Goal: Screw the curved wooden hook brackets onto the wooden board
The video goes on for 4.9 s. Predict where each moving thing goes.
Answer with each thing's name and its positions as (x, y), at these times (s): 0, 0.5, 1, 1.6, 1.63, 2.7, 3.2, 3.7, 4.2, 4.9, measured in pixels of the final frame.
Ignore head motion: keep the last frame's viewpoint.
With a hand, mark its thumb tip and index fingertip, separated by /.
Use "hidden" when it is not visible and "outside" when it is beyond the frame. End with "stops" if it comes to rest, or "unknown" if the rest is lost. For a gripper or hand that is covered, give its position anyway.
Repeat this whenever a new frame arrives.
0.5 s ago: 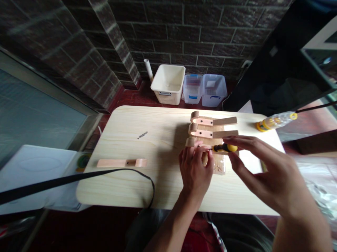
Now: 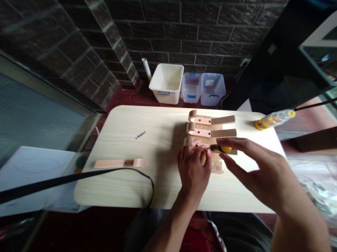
right hand: (225, 157)/(217, 145) (222, 162)/(212, 151) (224, 160)/(212, 147) (230, 156)/(219, 142) (230, 157)/(219, 142) (226, 156)/(219, 144) (226, 158)/(218, 146) (224, 151)/(217, 139) (224, 153)/(216, 137) (228, 155)/(222, 140)

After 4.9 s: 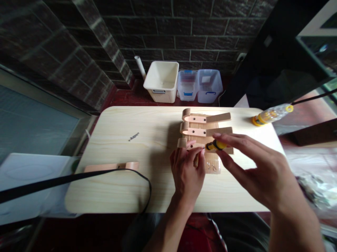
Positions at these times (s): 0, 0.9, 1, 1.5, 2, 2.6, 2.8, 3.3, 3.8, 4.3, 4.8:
right hand: (222, 157)/(215, 141) (220, 154)/(210, 143) (219, 154)/(210, 143) (216, 152)/(211, 139) (218, 150)/(214, 138) (217, 154)/(208, 136) (217, 156)/(206, 134) (218, 157)/(206, 139) (219, 153)/(206, 137) (217, 157)/(206, 134) (217, 152)/(208, 139)

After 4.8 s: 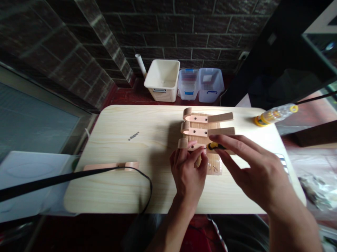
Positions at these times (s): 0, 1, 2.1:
yellow and black screwdriver: (215, 146) (215, 146) (214, 139)
right hand: (220, 154)/(210, 140) (218, 155)/(207, 137) (222, 154)/(206, 132)

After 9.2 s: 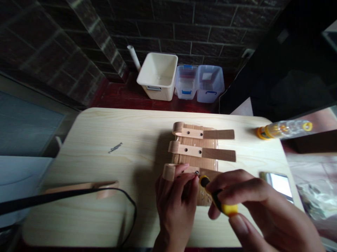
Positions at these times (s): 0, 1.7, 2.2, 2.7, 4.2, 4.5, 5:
yellow and black screwdriver: (216, 195) hidden (215, 199) (216, 196) (221, 185) (221, 183) (214, 197)

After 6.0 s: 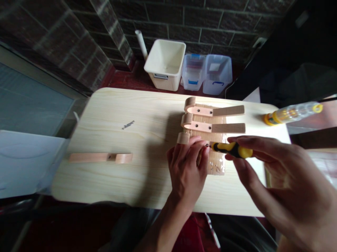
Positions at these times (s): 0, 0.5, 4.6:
right hand: (234, 168)/(238, 148) (237, 170)/(243, 153) unknown

